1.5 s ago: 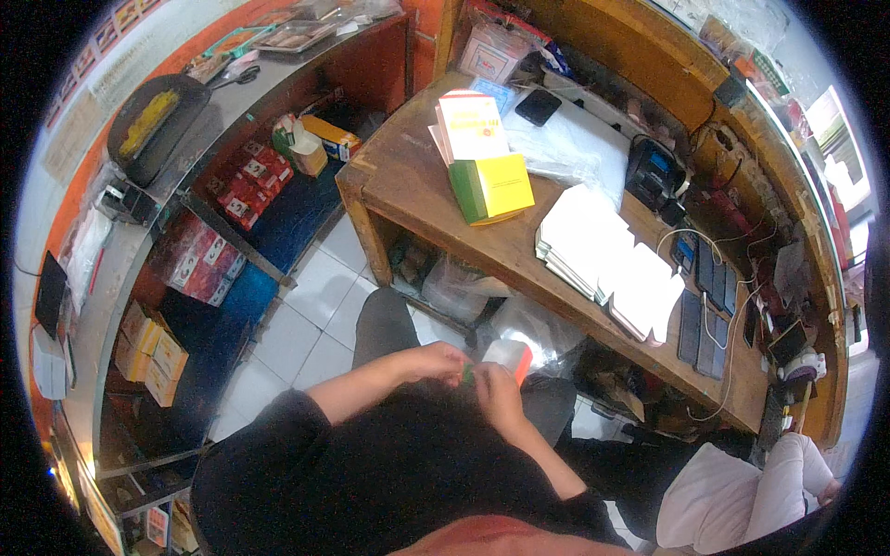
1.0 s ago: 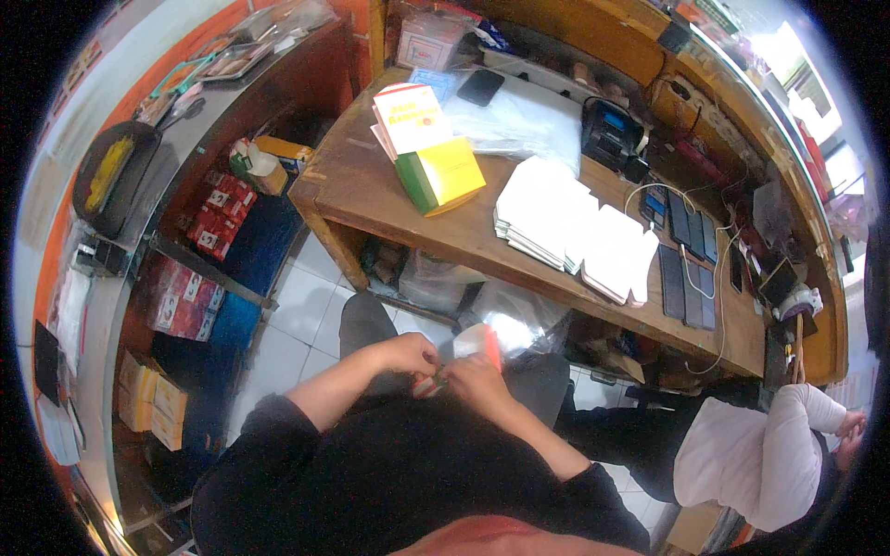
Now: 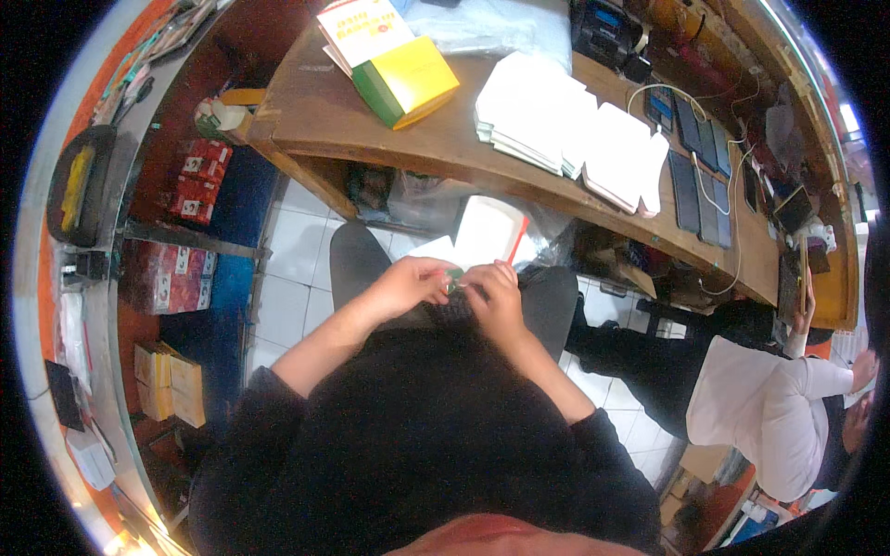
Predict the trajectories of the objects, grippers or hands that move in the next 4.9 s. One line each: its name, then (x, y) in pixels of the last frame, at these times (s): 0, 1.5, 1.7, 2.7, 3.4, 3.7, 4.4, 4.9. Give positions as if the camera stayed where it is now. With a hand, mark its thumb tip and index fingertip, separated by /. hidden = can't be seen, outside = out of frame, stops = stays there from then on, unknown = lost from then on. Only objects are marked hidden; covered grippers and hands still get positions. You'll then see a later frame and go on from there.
yellow, green and white paper food box: (476, 247) (496, 265) (489, 254) (496, 261) (493, 278) (484, 283) (471, 269) (463, 256)
left hand: (447, 277)/(457, 272) (440, 291)/(450, 288) (437, 287)/(449, 281) (439, 290)/(442, 292) (445, 295)/(433, 297) (441, 287)/(427, 285) (439, 241)/(419, 232) (398, 203)/(433, 161)
right hand: (465, 287)/(467, 279) (450, 294)/(448, 284) (448, 289)/(446, 279) (449, 285)/(453, 267) (735, 424)/(736, 435) (727, 406)/(726, 409) (472, 216)/(467, 175) (482, 194)/(486, 165)

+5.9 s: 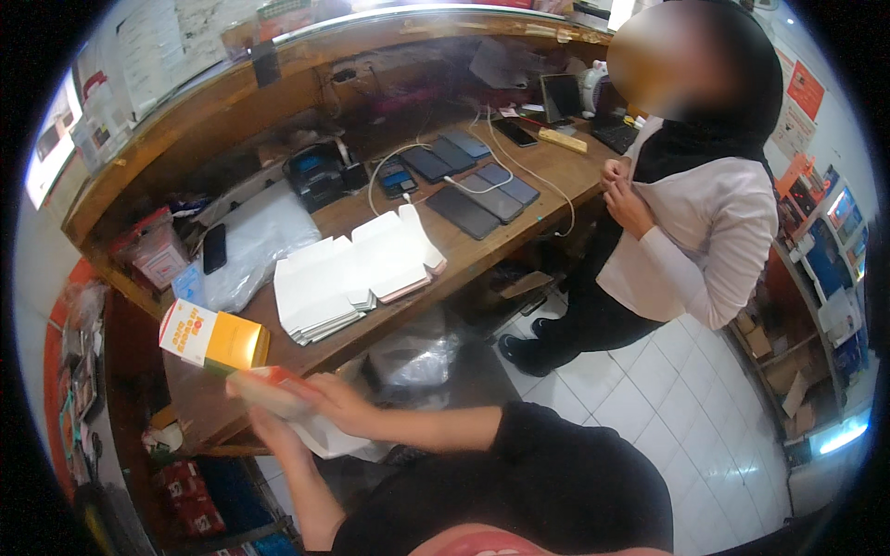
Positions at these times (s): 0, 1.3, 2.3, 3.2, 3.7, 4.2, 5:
yellow, green and white paper food box: (295, 407) (256, 274) (214, 346) stops
yellow, green and white paper food box: (355, 268) (355, 268) (336, 275) (354, 419) (357, 423) (382, 432) (387, 419)
left hand: (264, 398)/(269, 383) (233, 435)/(214, 415) (268, 447)/(256, 435) (351, 430)/(341, 416) (364, 435)/(362, 427) (381, 444)/(379, 427) (365, 458)/(363, 449)
right hand: (308, 393)/(303, 381) (272, 365)/(272, 302) (332, 332)/(317, 301) (379, 413)/(363, 403) (384, 435)/(372, 432) (386, 435)/(380, 431) (357, 410)/(350, 400)

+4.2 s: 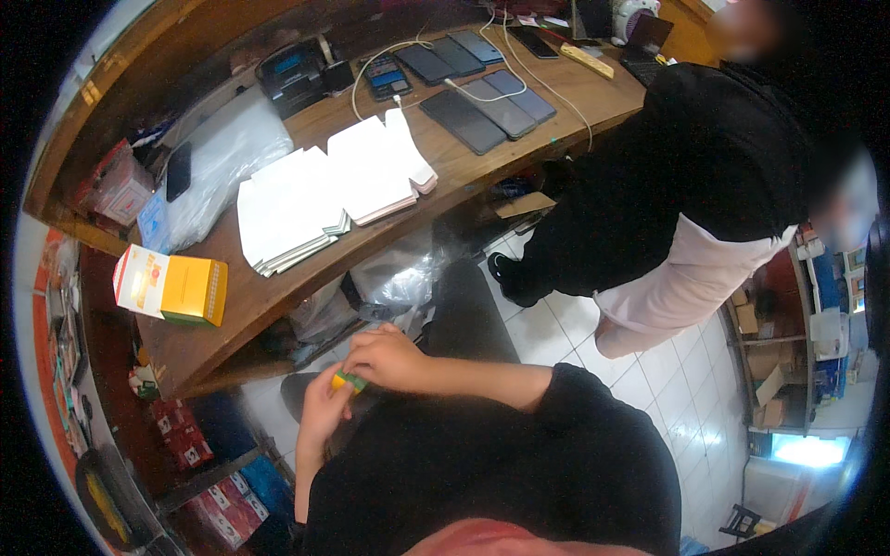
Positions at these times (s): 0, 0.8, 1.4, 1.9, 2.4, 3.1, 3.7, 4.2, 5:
yellow, green and white paper food box: (352, 379) (359, 359) (299, 353) (304, 330) (320, 324) (401, 321) (365, 368) (377, 388) (358, 341)
left hand: (353, 384)/(352, 363) (338, 394)/(337, 383) (316, 363)/(316, 356) (317, 344)/(315, 336) (341, 346)/(337, 327) (394, 362)/(387, 346) (364, 372)/(362, 366) (375, 385)/(371, 380) (371, 379)/(375, 376)
right hand: (358, 374)/(352, 370) (328, 344)/(321, 332) (332, 352)/(327, 341) (331, 348)/(335, 345) (343, 345)/(347, 343) (404, 356)/(391, 340) (381, 355)/(376, 351) (390, 385)/(381, 385) (403, 331)/(398, 324)

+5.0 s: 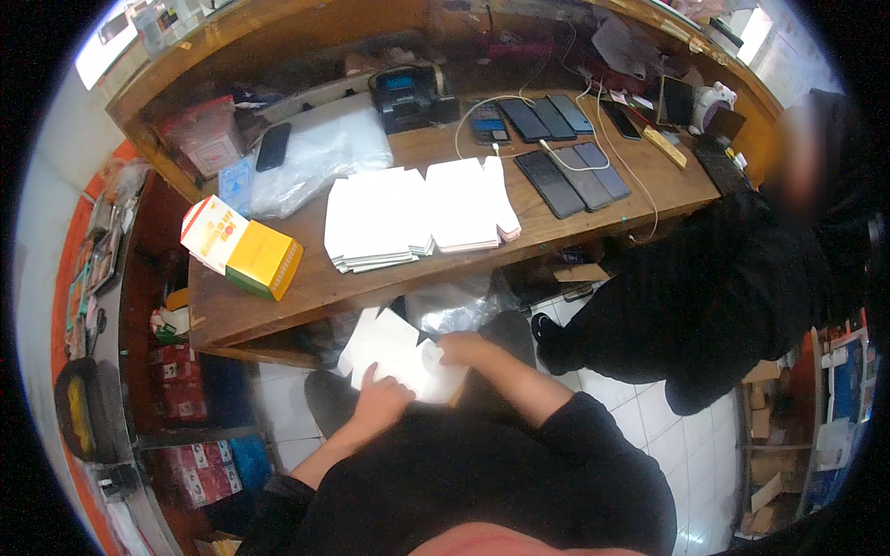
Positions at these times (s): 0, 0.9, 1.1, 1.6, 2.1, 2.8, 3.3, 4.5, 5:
yellow, green and white paper food box: (400, 359) (372, 367) (357, 370) (356, 356) (375, 363) (381, 379) (393, 375) (396, 338) (384, 371)
left hand: (401, 397)/(405, 395) (394, 369)/(389, 365) (395, 364)/(389, 365) (402, 371)/(401, 359) (337, 351)/(363, 356) (351, 352)/(360, 355) (362, 342)/(367, 338) (401, 341)/(405, 331) (336, 352)/(355, 342)
right hand: (444, 361)/(440, 354) (405, 364)/(411, 361) (405, 364)/(409, 365) (395, 370)/(389, 346) (393, 354)/(383, 345) (392, 359)/(394, 351) (396, 354)/(403, 348) (399, 345)/(403, 341) (397, 350)/(401, 326)

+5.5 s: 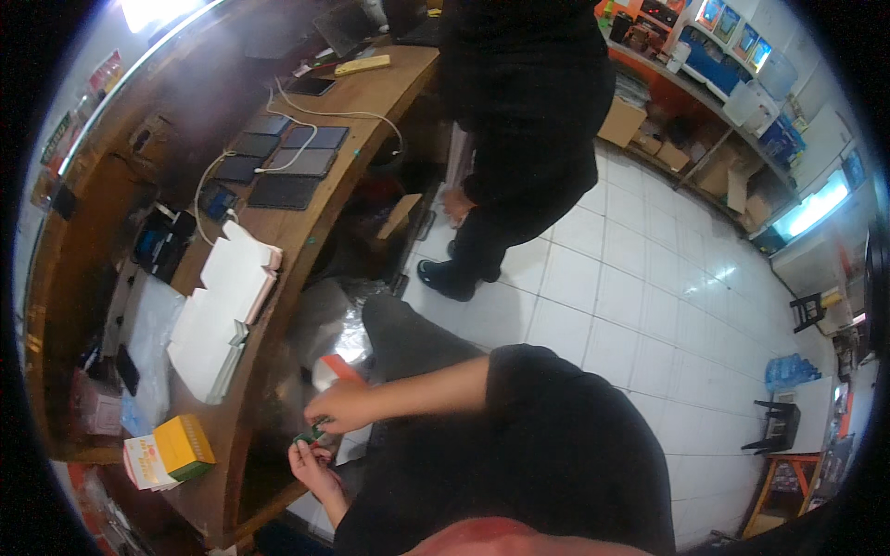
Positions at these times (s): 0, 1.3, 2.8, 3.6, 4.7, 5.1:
yellow, green and white paper food box: (334, 403) (340, 398) (256, 411) (291, 424) (171, 458) (171, 458)
left hand: (301, 441)/(307, 438) (344, 450)/(348, 446) (224, 415)/(225, 402) (293, 417)/(274, 405) (287, 514)/(273, 512) (283, 489)/(264, 486)
right hand: (327, 431)/(318, 426) (342, 445)/(336, 444) (260, 390)/(252, 374) (299, 409)/(274, 402) (213, 467)/(174, 438) (237, 364)/(222, 354)

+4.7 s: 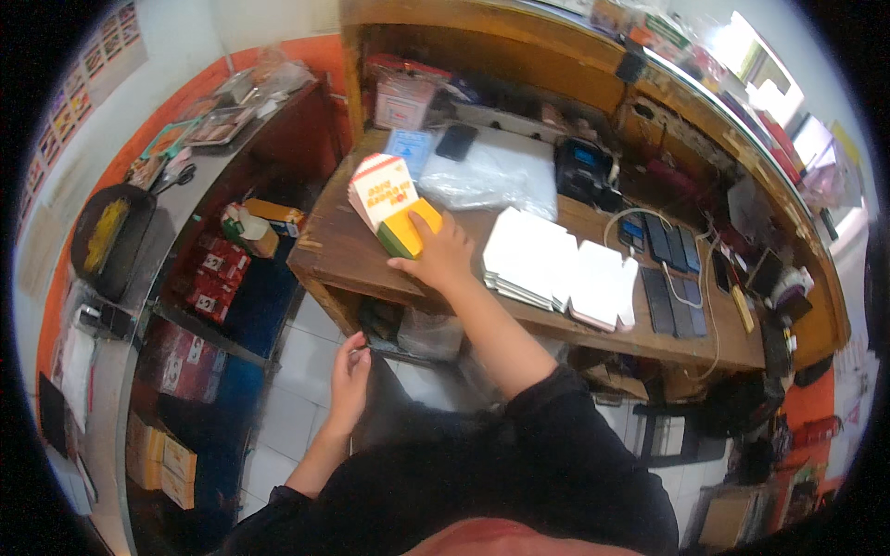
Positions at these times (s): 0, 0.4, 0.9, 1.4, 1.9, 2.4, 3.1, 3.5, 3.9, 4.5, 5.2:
yellow, green and white paper food box: (556, 267) (560, 265) (560, 236) (569, 238) (477, 391) (469, 389) (468, 396) (455, 358) (468, 347) (482, 345) (469, 403)
left hand: (369, 355)/(360, 334) (400, 353)/(394, 328) (414, 352)/(409, 325) (452, 356)/(450, 323) (457, 366)/(450, 364) (467, 395)/(477, 376) (449, 406)/(446, 400) (452, 367)/(455, 361) (447, 354)/(449, 349) (473, 366)/(478, 343) (440, 404)/(439, 390)
right hand: (399, 264)/(419, 213) (520, 293)/(523, 273) (565, 246)/(569, 242) (575, 262)/(579, 249) (490, 382)/(490, 374) (485, 393)/(483, 387) (480, 379)/(479, 370) (473, 377)/(478, 367) (478, 375)/(481, 368) (474, 379)/(480, 361) (485, 425)/(487, 413)

